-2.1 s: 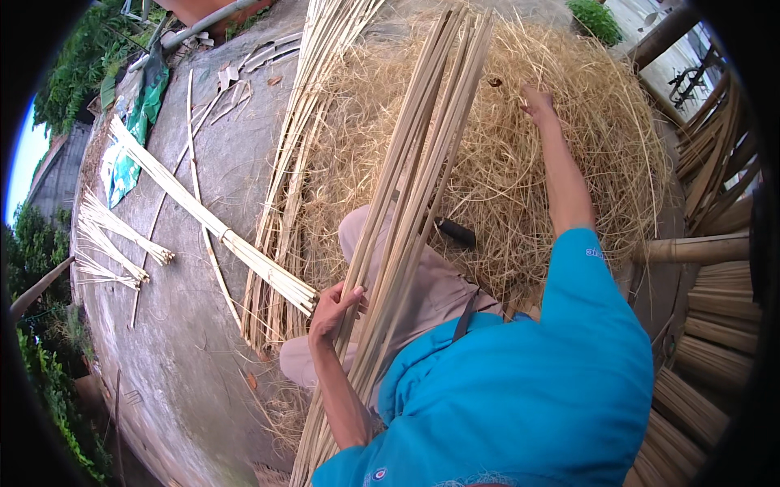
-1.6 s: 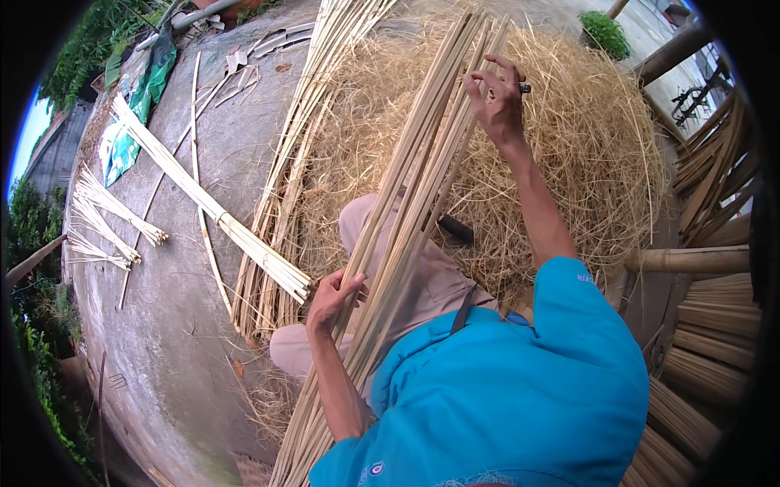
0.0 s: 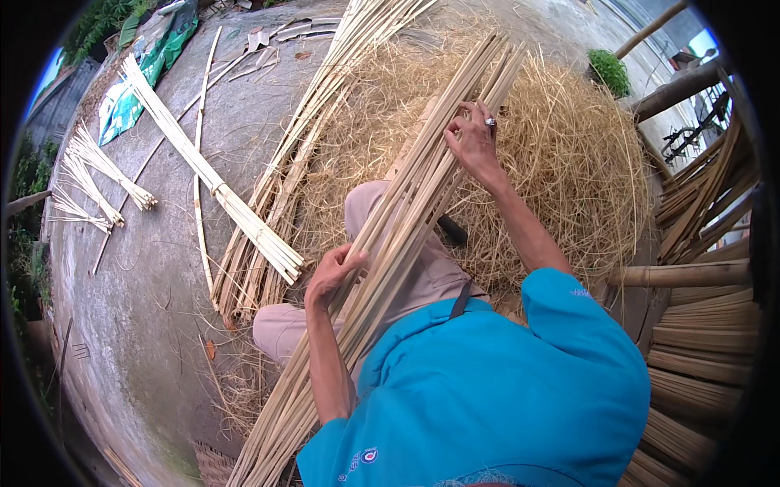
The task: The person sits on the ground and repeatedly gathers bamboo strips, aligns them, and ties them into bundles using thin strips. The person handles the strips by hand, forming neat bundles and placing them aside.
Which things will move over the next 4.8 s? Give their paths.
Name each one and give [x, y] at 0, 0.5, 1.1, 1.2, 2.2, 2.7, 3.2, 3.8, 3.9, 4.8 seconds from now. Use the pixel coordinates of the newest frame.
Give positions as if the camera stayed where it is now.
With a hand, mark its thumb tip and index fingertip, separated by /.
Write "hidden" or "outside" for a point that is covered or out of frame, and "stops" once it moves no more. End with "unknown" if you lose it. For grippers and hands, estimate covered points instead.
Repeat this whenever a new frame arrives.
right hand: [448, 135]/[453, 135] [524, 100]/[529, 102] [465, 105]/[472, 106] [487, 84]/[495, 87] [503, 109]/[495, 121] [519, 96]/[515, 109] [470, 98]/[473, 96] [443, 103]/[448, 98] [446, 95]/[449, 94] [490, 75]/[491, 76]

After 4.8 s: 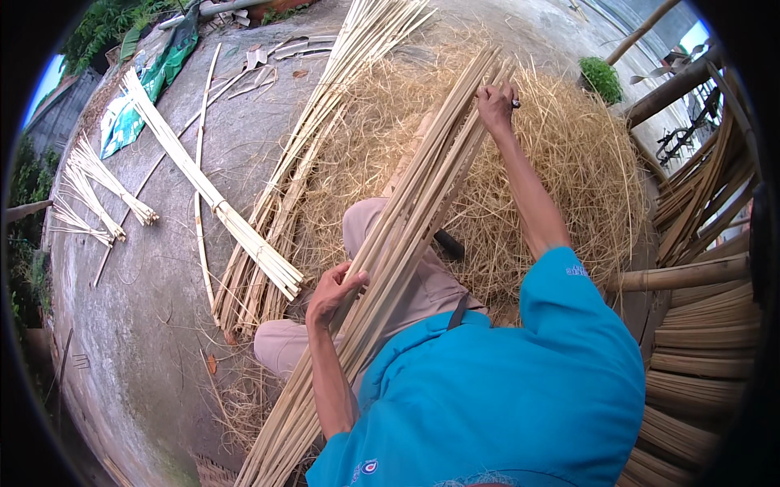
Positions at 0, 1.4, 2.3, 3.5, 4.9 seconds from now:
bundle of long bamboo strips: [385, 256] [375, 337] [346, 360] [333, 358] [348, 363]
left hand: [366, 275]/[367, 274] [291, 387]/[294, 387] [291, 429]/[287, 420] [277, 436]/[272, 425] [299, 418]/[297, 410]
right hand: [479, 89]/[481, 90] [476, 101]/[469, 105] [469, 93]/[485, 99] [267, 266]/[276, 253] [293, 293]/[290, 287]

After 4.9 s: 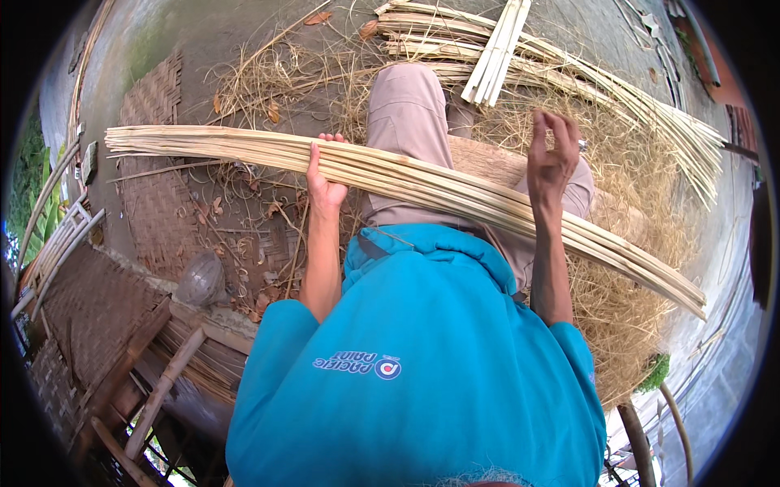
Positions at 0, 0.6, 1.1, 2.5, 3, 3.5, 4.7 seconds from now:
bundle of long bamboo strips: [412, 181] [408, 180] [403, 177] [378, 173] [399, 136] [487, 162] [581, 136]
left hand: [314, 144]/[322, 137] [280, 152]/[303, 135] [296, 144]/[310, 135] [276, 152]/[298, 131] [334, 104]/[346, 105] [576, 188]/[588, 192] [214, 144]/[237, 91]
right hand: [524, 121]/[528, 116] [395, 186]/[396, 159] [385, 176]/[388, 170] [409, 120]/[412, 129] [397, 202]/[396, 195] [509, 151]/[490, 129] [668, 164]/[652, 140]

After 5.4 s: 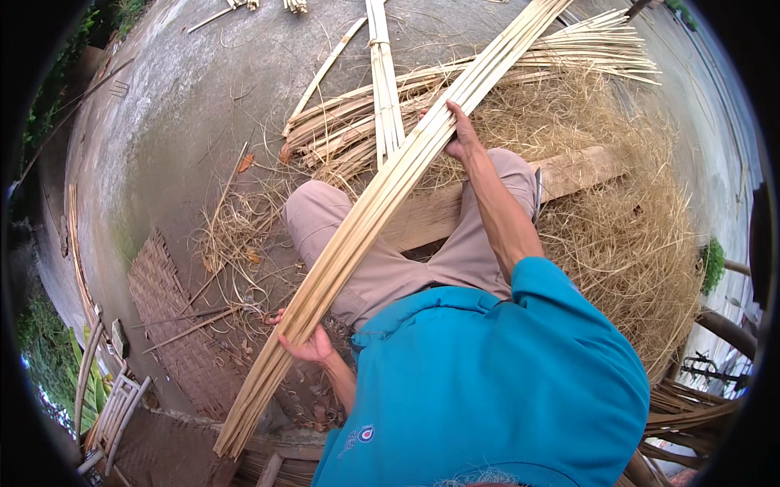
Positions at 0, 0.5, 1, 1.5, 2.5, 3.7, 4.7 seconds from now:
bundle of long bamboo strips: [380, 201] [378, 204] [374, 210] [378, 216] [372, 213] stops
left hand: [280, 335]/[270, 319] [278, 334]/[268, 318] [281, 333]/[270, 318] [283, 334]/[270, 318] [283, 337]/[271, 320] [315, 319]/[320, 311] [304, 270]/[300, 261]
right hand: [447, 98]/[429, 104] [483, 124]/[477, 137] [413, 165]/[418, 147] [375, 256]/[373, 249] [400, 157]/[414, 163] [397, 179]/[396, 174] [409, 160]/[409, 152]

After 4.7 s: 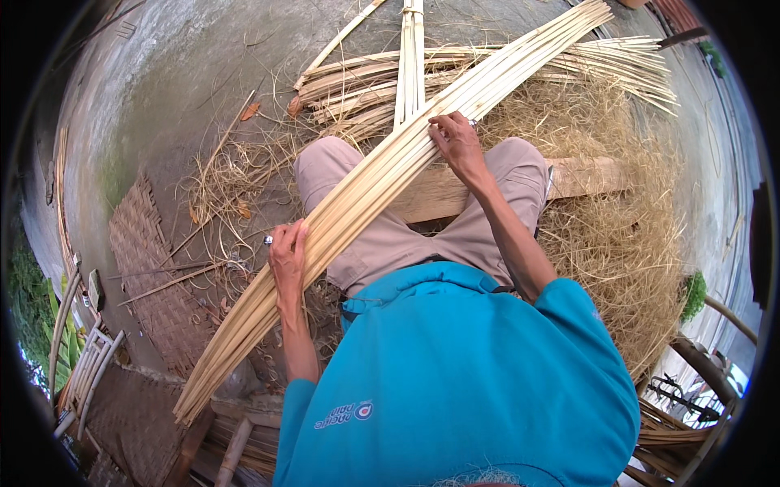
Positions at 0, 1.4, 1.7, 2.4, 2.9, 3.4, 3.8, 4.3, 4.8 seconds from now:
bundle of long bamboo strips: [380, 178] [393, 166] [426, 138] [428, 117] outside outside [223, 6] [354, 121] [379, 129]
left hand: [304, 230]/[300, 219] [323, 246]/[305, 224] [326, 285]/[283, 232] [287, 330]/[254, 285] [208, 299]/[151, 243] [146, 350]/[97, 305] [161, 323]/[111, 274] [320, 203]/[304, 148] [322, 354]/[291, 301]
right hand: [432, 132]/[433, 124] [489, 111]/[491, 114] [551, 108]/[541, 118] [436, 93]/[422, 93] outside outside outside [358, 88]/[349, 95] [370, 102]/[372, 106]

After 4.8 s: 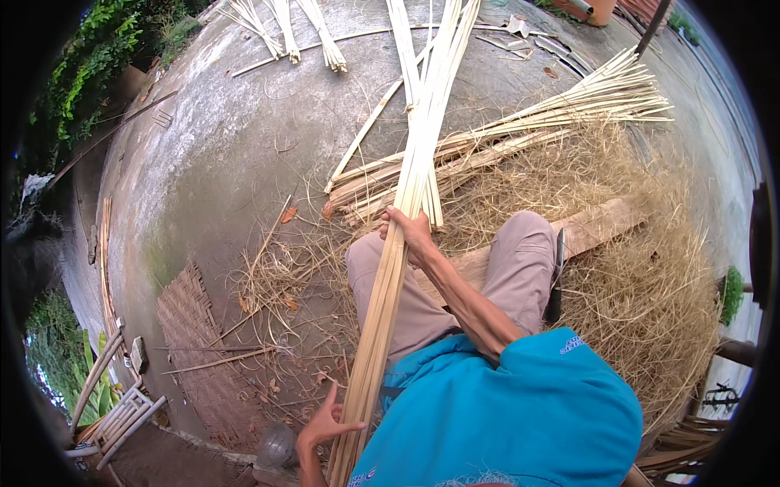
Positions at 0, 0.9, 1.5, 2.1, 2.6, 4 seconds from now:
bundle of long bamboo strips: [399, 231] [310, 131] [379, 173] [385, 221] [395, 207] [453, 200]
left hand: [363, 424]/[336, 381] [339, 379]/[328, 368] [392, 180]/[388, 187] [319, 288]/[345, 291] [392, 222]/[416, 227] [461, 214]/[474, 221]
right hand: [388, 209]/[391, 211] [304, 48]/[295, 63] [357, 292]/[351, 290] [368, 247]/[369, 249] [443, 163]/[429, 170] [482, 295]/[484, 280]

